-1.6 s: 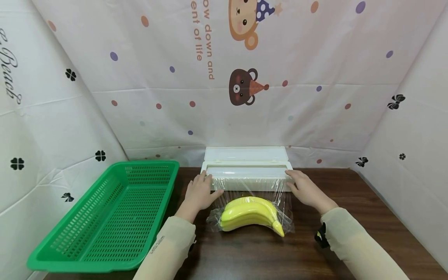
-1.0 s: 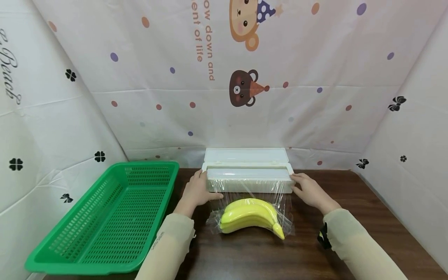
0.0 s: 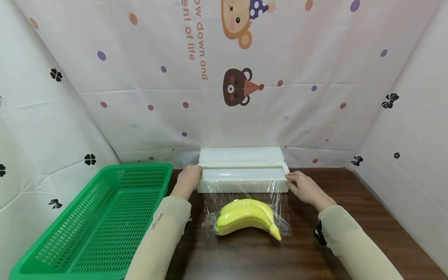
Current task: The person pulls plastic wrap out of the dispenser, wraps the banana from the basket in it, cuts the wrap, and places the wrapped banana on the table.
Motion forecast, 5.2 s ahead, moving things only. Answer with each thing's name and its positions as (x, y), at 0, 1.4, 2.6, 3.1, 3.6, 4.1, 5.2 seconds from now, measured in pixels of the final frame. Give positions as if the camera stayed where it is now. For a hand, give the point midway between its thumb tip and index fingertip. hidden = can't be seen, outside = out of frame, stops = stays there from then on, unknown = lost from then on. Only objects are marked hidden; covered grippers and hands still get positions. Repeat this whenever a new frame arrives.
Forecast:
small green slide cutter: hidden (202, 178) (204, 177) (205, 178) (207, 177) (207, 177) (213, 179)
left hand: (200, 179) (201, 176) (203, 178) (205, 177) (206, 177) (207, 177) (214, 178)

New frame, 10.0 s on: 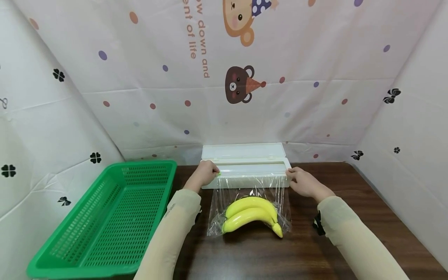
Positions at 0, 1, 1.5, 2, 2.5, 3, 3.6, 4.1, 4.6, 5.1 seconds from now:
small green slide cutter: (219, 174) (220, 174) (221, 174) (223, 174) (229, 175) (231, 175) (235, 174) (239, 174) stops
left hand: (220, 174) (221, 174) (221, 174) (224, 174) (226, 176) (230, 175) (235, 173) (239, 173) stops

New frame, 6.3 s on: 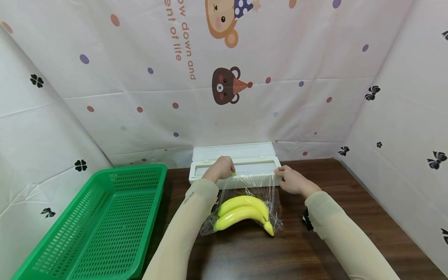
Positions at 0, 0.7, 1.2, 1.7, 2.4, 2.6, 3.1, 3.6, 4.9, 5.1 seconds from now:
small green slide cutter: (234, 174) (235, 174) (236, 174) (239, 174) (243, 174) (243, 174) (246, 173) (250, 173) hidden hidden
left hand: (235, 174) (234, 173) (235, 173) (239, 173) (242, 172) (242, 173) (245, 173) (248, 173) (255, 168) (256, 168)

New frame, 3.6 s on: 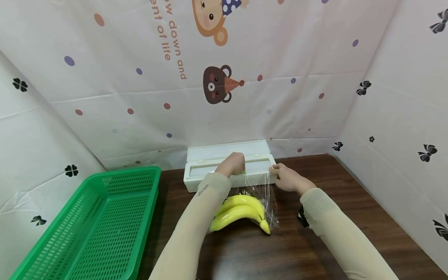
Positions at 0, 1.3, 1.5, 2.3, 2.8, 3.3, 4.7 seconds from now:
left hand: (243, 172) (249, 167) (251, 167) (254, 167) (255, 167) (257, 166) (265, 166)

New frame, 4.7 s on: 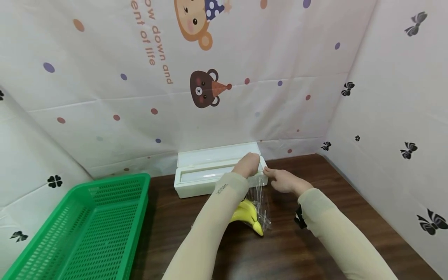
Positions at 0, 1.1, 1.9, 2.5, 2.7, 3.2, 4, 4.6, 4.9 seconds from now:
clear plastic wrap sheet: (256, 196) (256, 196) (256, 196) (256, 196) (256, 196) (259, 196) (250, 200) (240, 201) (236, 202)
left hand: (255, 169) (261, 168) (264, 168) (269, 168) (267, 169) (263, 171) (258, 174) (246, 177) (241, 176)

